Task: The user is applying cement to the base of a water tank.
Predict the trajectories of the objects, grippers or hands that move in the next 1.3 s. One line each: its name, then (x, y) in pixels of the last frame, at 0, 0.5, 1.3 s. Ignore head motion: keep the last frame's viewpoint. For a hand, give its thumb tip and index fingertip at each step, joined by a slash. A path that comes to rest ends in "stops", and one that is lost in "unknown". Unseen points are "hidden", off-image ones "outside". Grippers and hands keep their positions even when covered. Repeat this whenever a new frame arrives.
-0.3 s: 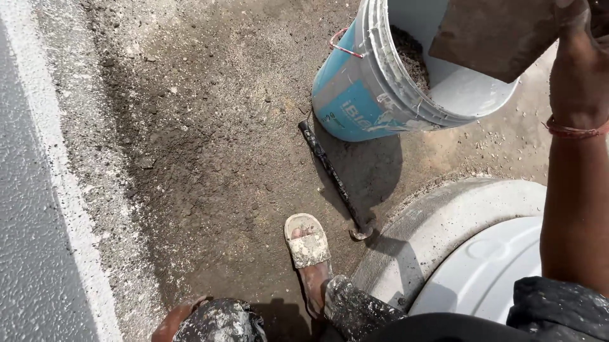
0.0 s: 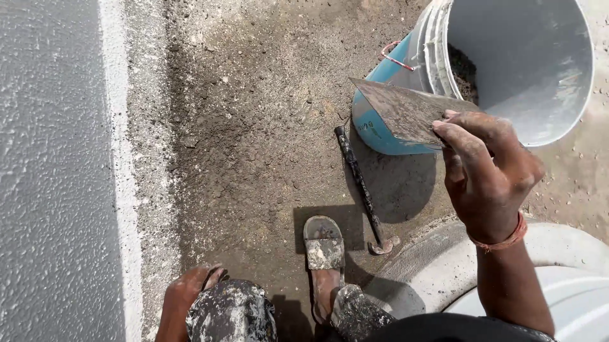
flat metal scraper plate: (414, 114) (304, 140) (285, 78)
left hand: (201, 277)/(208, 264) (201, 262)/(201, 253) (157, 200)/(153, 177)
right hand: (444, 127)/(452, 122) (324, 151)/(318, 138) (297, 100)/(297, 102)

